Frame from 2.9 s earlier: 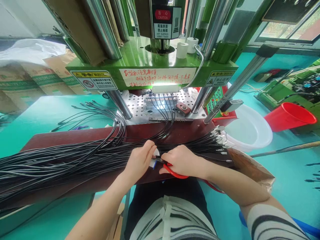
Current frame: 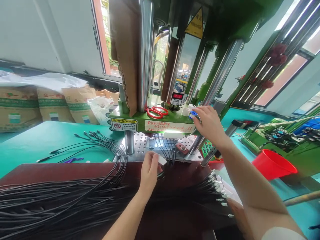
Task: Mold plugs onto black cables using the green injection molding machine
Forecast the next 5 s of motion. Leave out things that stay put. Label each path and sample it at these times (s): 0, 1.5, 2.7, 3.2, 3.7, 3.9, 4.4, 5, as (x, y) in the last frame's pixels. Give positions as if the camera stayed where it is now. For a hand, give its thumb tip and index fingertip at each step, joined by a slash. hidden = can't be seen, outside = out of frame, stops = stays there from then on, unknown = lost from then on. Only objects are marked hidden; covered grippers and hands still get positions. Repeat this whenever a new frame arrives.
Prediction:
piece of white tape: (162, 160) (168, 170) (167, 172) (171, 170) (171, 170) (171, 170) (169, 172) (169, 182)
left hand: (156, 154)/(158, 158) (164, 169)/(165, 171) (167, 175)/(167, 178) (169, 175)/(171, 177) (169, 177)/(172, 178) (170, 183)/(173, 178) (168, 177)/(170, 177) (170, 184)/(169, 181)
right hand: (193, 120)/(189, 114) (177, 181)/(176, 164) (179, 191)/(179, 169) (176, 193)/(171, 176) (178, 188)/(175, 171) (179, 189)/(179, 168) (175, 195)/(176, 171) (172, 185)/(177, 165)

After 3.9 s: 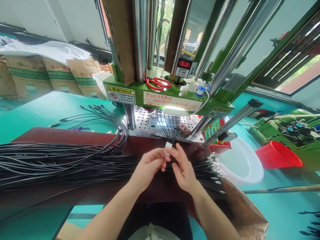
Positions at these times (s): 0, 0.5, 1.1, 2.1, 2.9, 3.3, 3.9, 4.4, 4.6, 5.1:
piece of white tape: (169, 147) (166, 148) (165, 157) (167, 157) (167, 161) (167, 166) (168, 172) (166, 175) (176, 171) hidden
left hand: (166, 158)/(170, 154) (165, 152)/(167, 153) (166, 159)/(166, 156) (165, 153)/(165, 157) (168, 153)/(168, 167) (176, 163)/(169, 171) (174, 166)/(165, 175) (174, 168)/(166, 177) (173, 162)/(171, 169) (179, 172)/(178, 169)
right hand: (175, 165)/(177, 145) (170, 169)/(173, 148) (169, 160)/(175, 143) (169, 159)/(172, 142) (176, 169)/(178, 146) (178, 173)/(179, 154) (171, 182)/(162, 182) (174, 186)/(163, 187) (182, 186)/(173, 181) (191, 196)/(185, 191)

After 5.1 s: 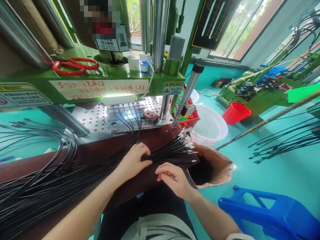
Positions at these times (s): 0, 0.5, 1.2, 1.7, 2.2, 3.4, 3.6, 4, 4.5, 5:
bunch of black cables with bare metal connectors: hidden (149, 146) (158, 150) (159, 155) (153, 174) (137, 166) (153, 166) (159, 166) (147, 158) (156, 161)
metal jig bar: hidden hidden hidden hidden hidden (158, 145) (165, 145) (165, 141) (165, 142) (162, 146)
left hand: (150, 159)/(148, 157) (144, 147)/(141, 147) (142, 153)/(145, 154) (140, 168)/(144, 171) (157, 170)/(160, 174) (147, 155)/(146, 162) (164, 158)/(159, 165) (169, 159)/(164, 165) (155, 150)/(154, 155) (168, 159)/(160, 162)
right hand: (162, 176)/(156, 174) (172, 139)/(165, 131) (177, 133)/(171, 134) (180, 133)/(173, 131) (150, 150)/(139, 141) (174, 155)/(169, 154) (171, 156)/(166, 150) (173, 153)/(167, 148) (173, 153)/(169, 145) (170, 156)/(166, 148)

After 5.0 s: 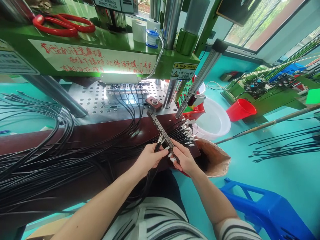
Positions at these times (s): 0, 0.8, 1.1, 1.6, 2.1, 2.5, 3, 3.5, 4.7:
bunch of black cables with bare metal connectors: (158, 151) (155, 149) (154, 148) (149, 150) (149, 149) (148, 149) (148, 148) (149, 146) (147, 148)
left hand: (171, 150)/(161, 152) (164, 144)/(160, 147) (162, 143)/(158, 147) (162, 142)/(152, 145) (161, 142)/(152, 145) (161, 143)/(152, 144) (160, 142)/(152, 144) (153, 134)/(149, 140) (150, 131)/(146, 144)

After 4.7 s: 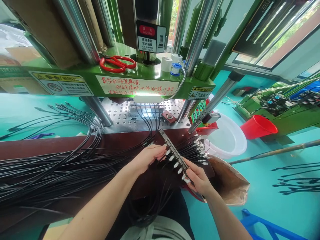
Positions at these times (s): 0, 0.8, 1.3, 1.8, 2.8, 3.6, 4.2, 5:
bunch of black cables with bare metal connectors: (164, 163) (164, 157) stops
bunch of black cables with molded plugs: (150, 119) (150, 119) (150, 119) (150, 119) (150, 122) (156, 127) (147, 160) outside
metal jig bar: (146, 107) hidden hidden (143, 106) hidden hidden (145, 119) (155, 125)
left hand: (166, 146)/(161, 158) (148, 137)/(144, 138) (149, 141)/(146, 142) (149, 141)/(146, 141) (153, 119)/(154, 115) (157, 115)/(165, 118) (156, 156)/(158, 161) outside
right hand: (186, 169)/(180, 158) (179, 141)/(179, 143) unknown

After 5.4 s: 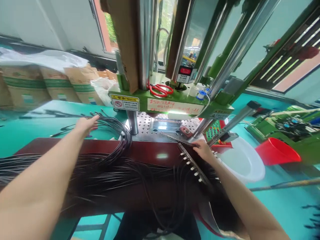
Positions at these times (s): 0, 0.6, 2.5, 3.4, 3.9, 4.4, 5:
bunch of black cables with bare metal connectors: (181, 171) (185, 171) (167, 139) (170, 138) (169, 139) (170, 141) (168, 139)
bunch of black cables with molded plugs: (69, 110) (102, 122) stops
metal jig bar: (194, 165) (191, 156) hidden hidden hidden hidden hidden
right hand: (195, 149)/(193, 145) (213, 169)/(205, 164) (178, 122)/(177, 123) (172, 122)/(172, 120) (175, 121)/(171, 120) (170, 121)/(169, 122) (172, 123)/(171, 123)

